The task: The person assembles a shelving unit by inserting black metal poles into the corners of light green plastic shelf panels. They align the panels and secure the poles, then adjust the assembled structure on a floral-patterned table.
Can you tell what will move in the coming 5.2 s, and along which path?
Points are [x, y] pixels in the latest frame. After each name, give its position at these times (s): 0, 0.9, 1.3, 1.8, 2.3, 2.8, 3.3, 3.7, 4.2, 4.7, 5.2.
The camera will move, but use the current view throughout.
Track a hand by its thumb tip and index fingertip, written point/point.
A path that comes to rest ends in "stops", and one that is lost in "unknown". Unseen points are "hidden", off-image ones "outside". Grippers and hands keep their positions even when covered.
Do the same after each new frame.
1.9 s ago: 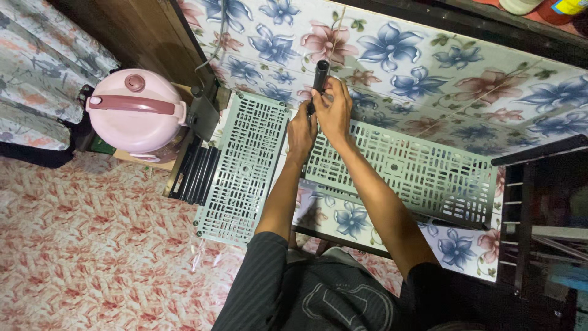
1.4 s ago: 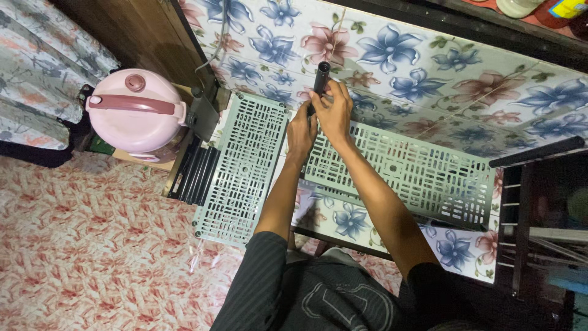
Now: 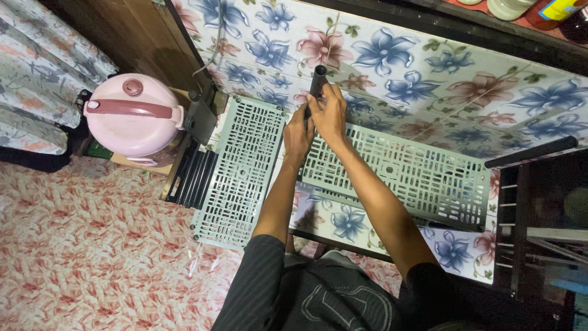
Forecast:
right hand: [309, 97]/[318, 88] [309, 95]/[318, 78] stops

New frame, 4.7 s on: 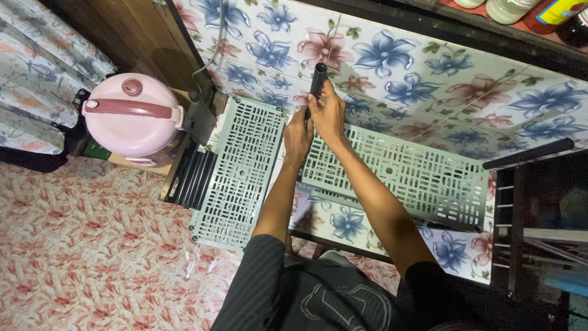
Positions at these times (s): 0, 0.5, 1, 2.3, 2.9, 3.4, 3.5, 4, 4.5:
black metal pole: [315, 90] [315, 91] [315, 89] [317, 88] [318, 88] [319, 85] [323, 81] [279, 113] [206, 170]
left hand: [311, 119]/[305, 104] [311, 119]/[305, 104] [310, 118]/[304, 104] [310, 118]/[304, 103] [311, 117]/[305, 104] [310, 116]/[305, 102] [310, 115]/[304, 102] [268, 147]/[263, 140] [203, 197]/[192, 194]
right hand: [310, 96]/[318, 78] [310, 97]/[320, 79] [308, 98]/[318, 81] [312, 96]/[326, 72] [312, 95]/[333, 70] [316, 88]/[343, 54] [322, 79]/[354, 43] [289, 93]/[305, 66] [222, 152]/[214, 137]

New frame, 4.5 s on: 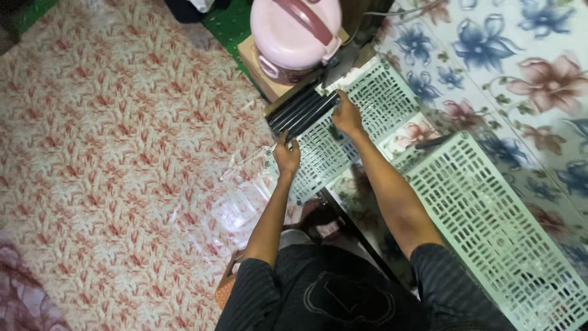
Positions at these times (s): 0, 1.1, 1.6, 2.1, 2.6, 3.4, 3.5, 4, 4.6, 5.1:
left hand: [294, 138]/[286, 128] [301, 140]/[289, 121] [390, 168]/[392, 138] [443, 196]/[455, 173] [481, 235]/[500, 215] [480, 239]/[501, 221] [483, 241]/[504, 222] [537, 299]/[558, 285] outside [585, 297]/outside
right hand: [336, 108]/[337, 90] [309, 119]/[310, 102] [389, 146]/[407, 128] [479, 234]/[499, 220] [486, 243]/[508, 232] [521, 301]/[545, 295] [522, 304]/[544, 298] [559, 304]/[581, 307] outside outside

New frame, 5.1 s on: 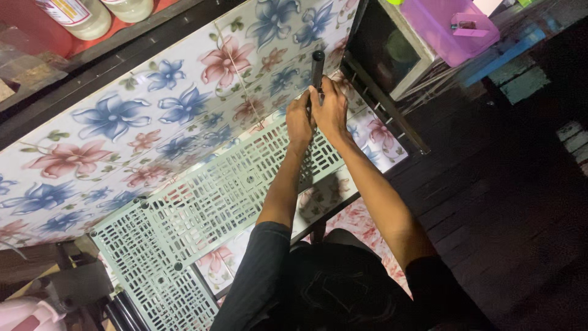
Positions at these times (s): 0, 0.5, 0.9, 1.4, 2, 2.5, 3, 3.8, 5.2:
right hand: [311, 87]/[317, 83] [311, 84]/[319, 81] [311, 86]/[321, 85] [311, 86]/[321, 85] [311, 86]/[320, 82] [311, 87]/[323, 76] [311, 85]/[325, 73] [311, 84]/[323, 67] [312, 85]/[322, 72]

